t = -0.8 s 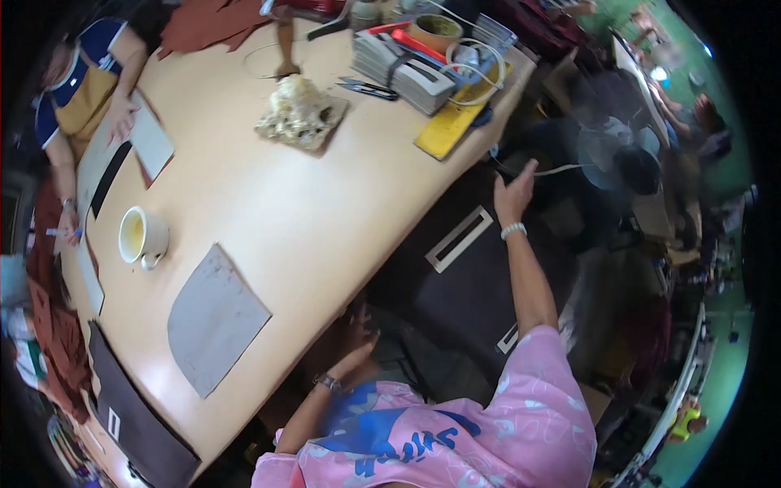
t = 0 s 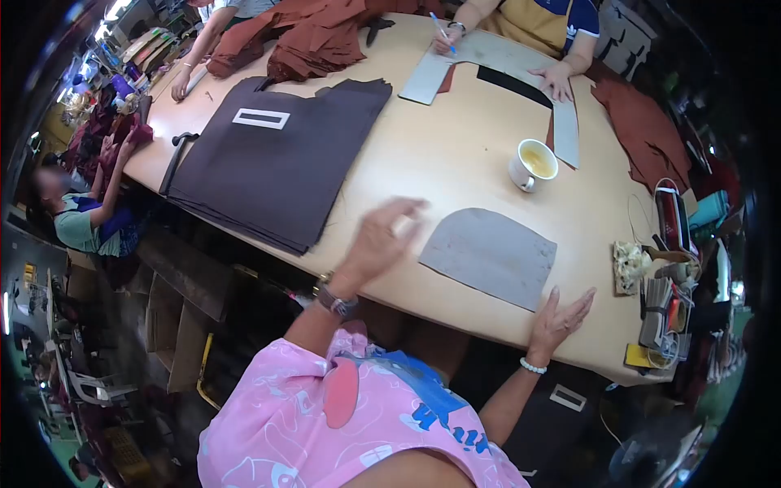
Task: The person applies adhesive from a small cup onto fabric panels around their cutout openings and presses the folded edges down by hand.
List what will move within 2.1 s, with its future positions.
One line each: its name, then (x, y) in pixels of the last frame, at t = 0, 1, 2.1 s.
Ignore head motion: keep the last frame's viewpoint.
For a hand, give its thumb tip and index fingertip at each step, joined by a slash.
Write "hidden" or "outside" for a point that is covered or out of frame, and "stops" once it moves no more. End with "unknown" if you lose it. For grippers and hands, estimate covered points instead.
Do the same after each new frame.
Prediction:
dark fabric panel with rectangular cutout: (276, 156) (276, 155) (311, 208)
left hand: (419, 223)/(423, 204) (324, 164)/(322, 157) (393, 254)/(394, 247)
right hand: (557, 289)/(594, 288) (562, 290)/(597, 291) (412, 224)/(457, 209)

